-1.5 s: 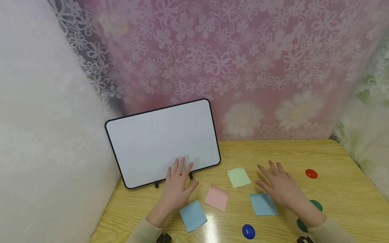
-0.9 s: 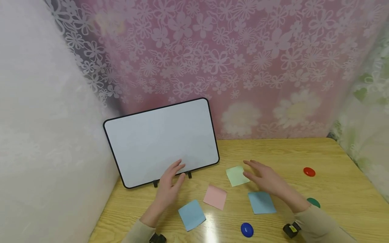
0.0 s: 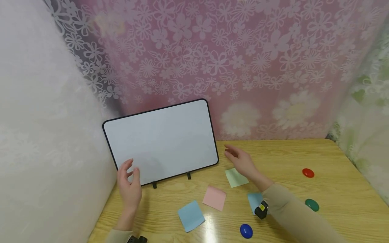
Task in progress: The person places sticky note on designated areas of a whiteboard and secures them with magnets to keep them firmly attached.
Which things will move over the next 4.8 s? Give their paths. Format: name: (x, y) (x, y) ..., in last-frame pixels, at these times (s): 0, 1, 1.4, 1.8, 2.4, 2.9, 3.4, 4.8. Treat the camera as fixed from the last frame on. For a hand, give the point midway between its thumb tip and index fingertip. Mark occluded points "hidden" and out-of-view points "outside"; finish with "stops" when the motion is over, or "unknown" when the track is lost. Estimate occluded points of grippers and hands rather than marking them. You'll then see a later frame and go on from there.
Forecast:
black-framed whiteboard: (162, 142) (162, 142) (162, 143) (162, 143) (162, 143) (162, 143) (162, 143) (184, 137)
left hand: (140, 164) (119, 170) (123, 171) (124, 172) (124, 172) (123, 173) (124, 173) (145, 160)
right hand: (229, 149) (218, 137) (218, 138) (218, 138) (218, 139) (218, 139) (218, 140) (239, 138)

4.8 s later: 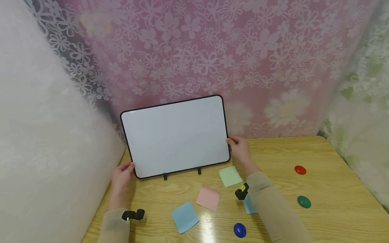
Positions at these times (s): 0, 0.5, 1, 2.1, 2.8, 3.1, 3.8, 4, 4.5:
black-framed whiteboard: (177, 137) (188, 134) (195, 132) (199, 131) stops
left hand: (138, 162) (148, 156) (155, 151) (159, 148) (156, 150) (157, 155) (170, 175) (175, 182) (185, 195)
right hand: (232, 137) (241, 138) (249, 138) (253, 139) (254, 142) (256, 148) (261, 168) (265, 174) (278, 190)

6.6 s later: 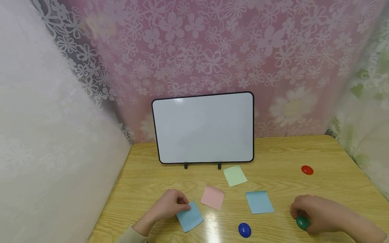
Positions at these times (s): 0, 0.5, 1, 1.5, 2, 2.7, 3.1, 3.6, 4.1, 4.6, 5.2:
blue sticky note: (190, 216) (188, 216) (186, 212) (186, 210) (186, 204) (186, 197) (186, 193) (186, 190) (187, 186) (188, 180) (187, 175)
round green magnet: (303, 223) (305, 222) (304, 219) (304, 217) (300, 214) (291, 206) (283, 201) (276, 193) (270, 190) (260, 184) (251, 181)
left hand: (194, 207) (193, 207) (190, 203) (189, 201) (189, 195) (187, 190) (186, 186) (187, 182) (188, 178) (188, 174) (187, 169)
right hand: (307, 223) (308, 223) (306, 220) (306, 220) (300, 215) (290, 207) (282, 203) (276, 196) (270, 191) (262, 185) (253, 182)

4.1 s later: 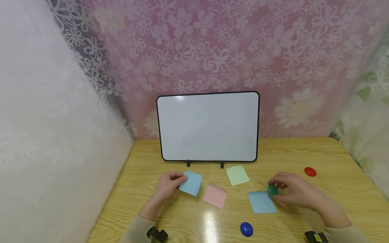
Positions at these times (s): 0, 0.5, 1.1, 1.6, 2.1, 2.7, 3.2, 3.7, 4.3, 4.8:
blue sticky note: (190, 184) (191, 178) (190, 173) (190, 169) (189, 167) (192, 159) (192, 152) (192, 145) (188, 133) (186, 125)
round green magnet: (273, 190) (264, 184) (255, 181) (247, 175) (241, 170) (225, 160) (220, 150) (211, 138) (197, 127) (188, 115)
left hand: (191, 176) (191, 172) (190, 167) (189, 163) (189, 163) (191, 155) (190, 148) (191, 141) (187, 130) (184, 121)
right hand: (273, 191) (265, 185) (256, 182) (249, 177) (242, 172) (227, 161) (222, 152) (213, 139) (200, 127) (191, 116)

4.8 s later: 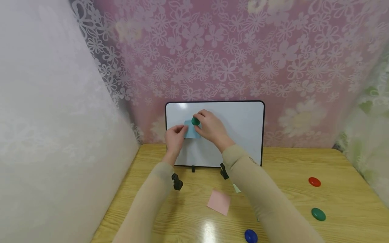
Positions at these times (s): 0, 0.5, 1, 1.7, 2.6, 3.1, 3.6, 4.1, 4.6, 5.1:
blue sticky note: (193, 130) (189, 124) (186, 122) stops
round green magnet: (196, 121) (192, 117) (187, 113) stops
left hand: (191, 126) (187, 120) (185, 118) (184, 117) (183, 118) (182, 124) (191, 137) (202, 152) (211, 171) (213, 182)
right hand: (199, 122) (195, 117) (191, 114) (189, 114) (189, 114) (197, 123) (207, 138) (216, 149) (225, 164) (232, 178)

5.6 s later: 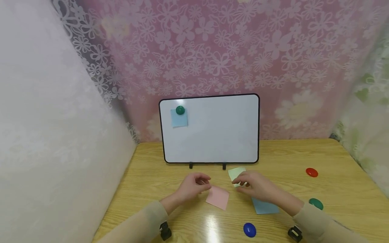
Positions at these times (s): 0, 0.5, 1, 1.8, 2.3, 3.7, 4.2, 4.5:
left hand: (215, 182) (215, 182) (218, 185) (220, 187) stops
right hand: (238, 186) (243, 200) (244, 221) (250, 232) stops

